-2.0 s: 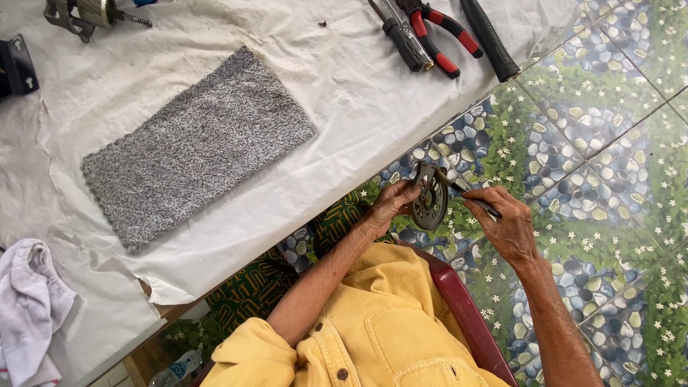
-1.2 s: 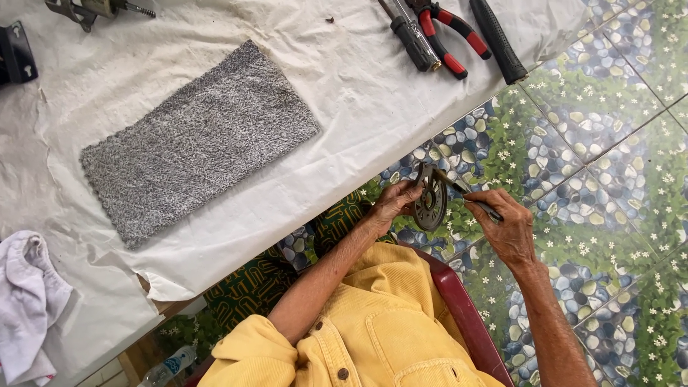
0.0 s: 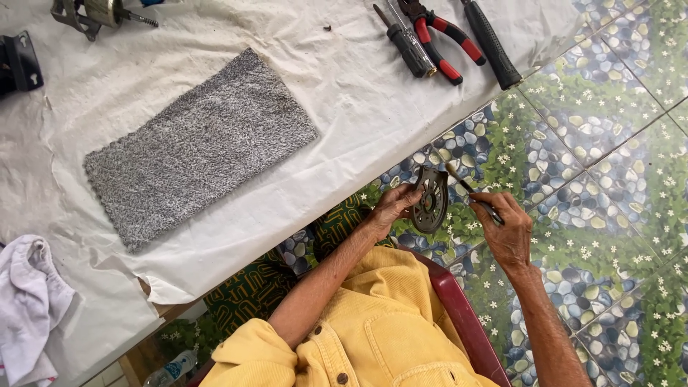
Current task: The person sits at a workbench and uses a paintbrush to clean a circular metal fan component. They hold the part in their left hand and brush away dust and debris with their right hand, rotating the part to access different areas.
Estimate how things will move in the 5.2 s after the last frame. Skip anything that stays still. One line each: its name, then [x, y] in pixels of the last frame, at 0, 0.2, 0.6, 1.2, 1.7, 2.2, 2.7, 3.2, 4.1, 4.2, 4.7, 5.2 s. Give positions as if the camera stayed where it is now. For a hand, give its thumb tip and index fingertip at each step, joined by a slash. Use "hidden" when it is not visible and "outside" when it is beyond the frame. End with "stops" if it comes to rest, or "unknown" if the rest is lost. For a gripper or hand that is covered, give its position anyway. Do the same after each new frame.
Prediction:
round gray metal fan motor cover: [429, 200] [430, 201] [433, 200] [434, 199] [437, 198] [436, 197] [434, 198] [434, 200] [430, 198] [430, 196] [440, 198] [444, 200]
paintbrush with gray and black handle: [474, 195] [477, 196] [478, 194] [487, 188] [483, 192] [481, 188] [480, 192] [487, 189] [490, 191] [492, 190] [500, 189] [502, 184]
right hand: [472, 202]/[472, 197] [476, 202]/[475, 198] [484, 194]/[481, 191] [504, 186]/[496, 187] [503, 186]/[495, 188] [505, 186]/[495, 186] [494, 189]/[488, 189] [507, 184]/[499, 186] [510, 186]/[500, 187] [516, 187]/[505, 189] [532, 186]/[518, 188] [527, 181]/[518, 184]

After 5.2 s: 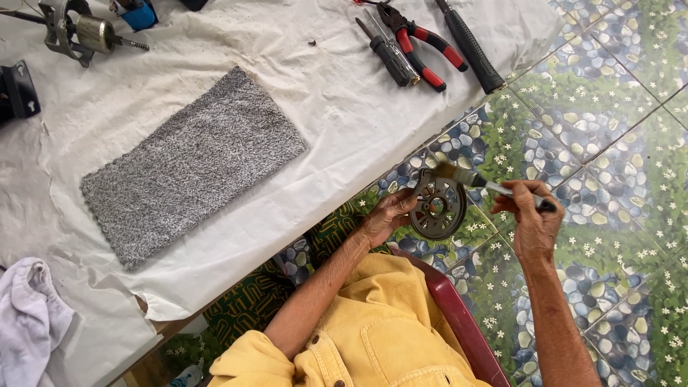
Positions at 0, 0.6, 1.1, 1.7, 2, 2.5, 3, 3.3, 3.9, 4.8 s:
paintbrush with gray and black handle: [493, 187] [483, 195] [470, 199] [464, 200] [467, 198] [474, 199] [468, 205] [472, 205] [468, 212] [465, 241]
right hand: [517, 184]/[509, 187] [504, 190]/[493, 191] [494, 198]/[485, 198] [486, 201]/[477, 199] [486, 197]/[477, 197] [493, 194]/[484, 195] [484, 197]/[475, 200] [485, 198]/[478, 201] [477, 206]/[470, 207] [470, 255]/[460, 246]

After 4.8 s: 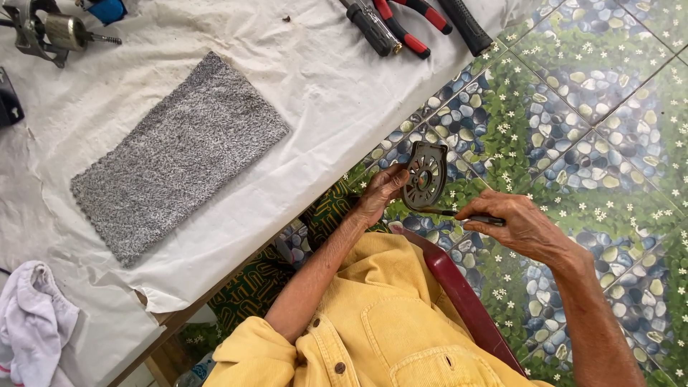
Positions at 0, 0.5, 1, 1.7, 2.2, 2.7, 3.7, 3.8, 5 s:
round gray metal fan motor cover: [425, 176] [422, 180] [422, 181] [412, 178] [468, 113] [286, 30] [96, 82] [98, 80] [71, 73]
paintbrush with gray and black handle: [460, 215] [467, 193] [482, 175] [506, 164] [657, 16] outside [120, 11] [118, 10] [90, 45]
left hand: [407, 174]/[418, 165] [407, 173]/[415, 164] [406, 171]/[414, 163] [412, 184]/[409, 170] [455, 155]/[478, 129] [307, 87]/[270, 29] [45, 109]/[60, 86] [49, 109]/[63, 86] [39, 106]/[48, 84]
right hand: [466, 229]/[455, 220] [468, 207]/[466, 200] [483, 176]/[482, 172] [516, 171]/[513, 163] [634, 48]/[645, 41] [498, 17]/[487, 3] outside outside [77, 1]/[99, 26]

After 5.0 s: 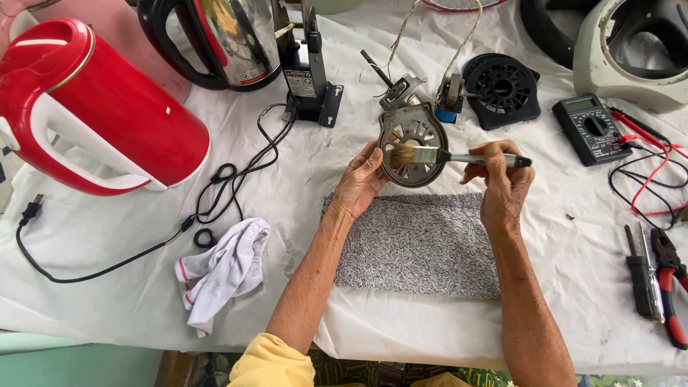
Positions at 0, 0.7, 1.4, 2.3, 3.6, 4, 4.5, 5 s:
round gray metal fan motor cover: [413, 146] [410, 145] [406, 141] [416, 146] [416, 162] [413, 160] stops
paintbrush with gray and black handle: [460, 158] [478, 158] [482, 163] [463, 213] [443, 194] [487, 146] [484, 141] [474, 139]
right hand: [490, 142]/[474, 151] [514, 141]/[491, 152] [513, 139]/[494, 156] [462, 156]/[449, 164] [435, 167]/[434, 164] [526, 138]/[514, 139] [523, 137]/[507, 135] [511, 140]/[495, 136]

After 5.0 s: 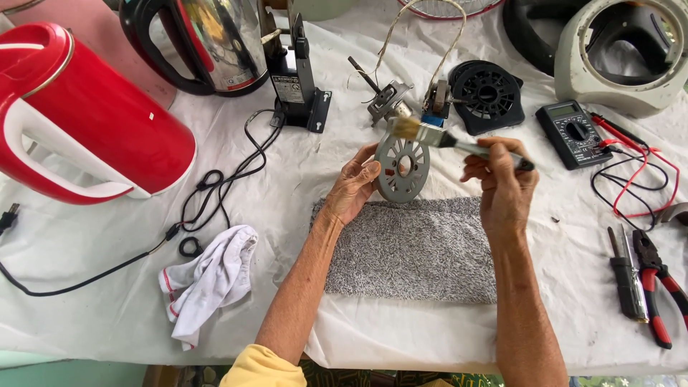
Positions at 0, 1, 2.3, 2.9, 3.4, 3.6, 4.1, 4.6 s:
round gray metal fan motor cover: [402, 163] [408, 160] [413, 161] [411, 160] [388, 140] [387, 139] [395, 146] [396, 148]
paintbrush with gray and black handle: [462, 145] [495, 140] [485, 148] [505, 143] [487, 154] [489, 151] [465, 158] [452, 163]
left hand: [375, 163]/[384, 144] [378, 167]/[387, 144] [392, 180]/[400, 152] [388, 176]/[395, 149] [352, 155]/[359, 133] [350, 153]/[358, 132] [362, 157]/[369, 134] [365, 158]/[369, 135]
right hand: [499, 146]/[483, 143] [534, 143]/[518, 140] [525, 146]/[508, 148] [543, 143]/[527, 144] [520, 145]/[503, 149] [529, 144]/[509, 148] [502, 147]/[481, 152] [480, 155]/[463, 160]

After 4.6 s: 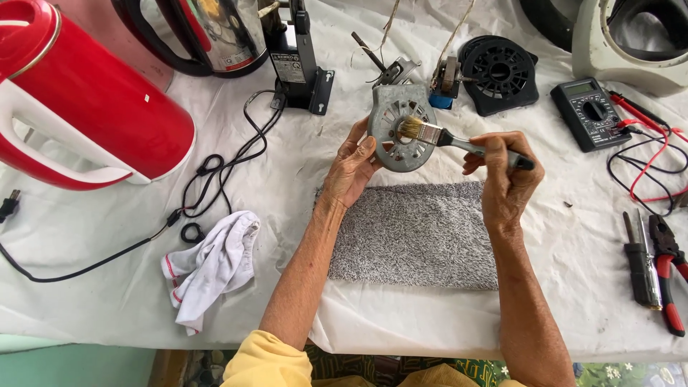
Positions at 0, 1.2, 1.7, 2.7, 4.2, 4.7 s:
round gray metal fan motor cover: [403, 129] [397, 133] [398, 129] [401, 126] [389, 131] [394, 132]
paintbrush with gray and black handle: [463, 144] [475, 147] [466, 149] [477, 147] [497, 149] [511, 136]
left hand: [371, 140]/[375, 116] [368, 137]/[372, 117] [365, 144]/[373, 117] [387, 151]/[387, 121] [358, 135]/[364, 116] [351, 136]/[366, 115]
right hand: [494, 135]/[474, 140] [501, 138]/[489, 142] [501, 130]/[479, 143] [509, 131]/[496, 138] [532, 131]/[517, 144] [552, 123]/[536, 135]

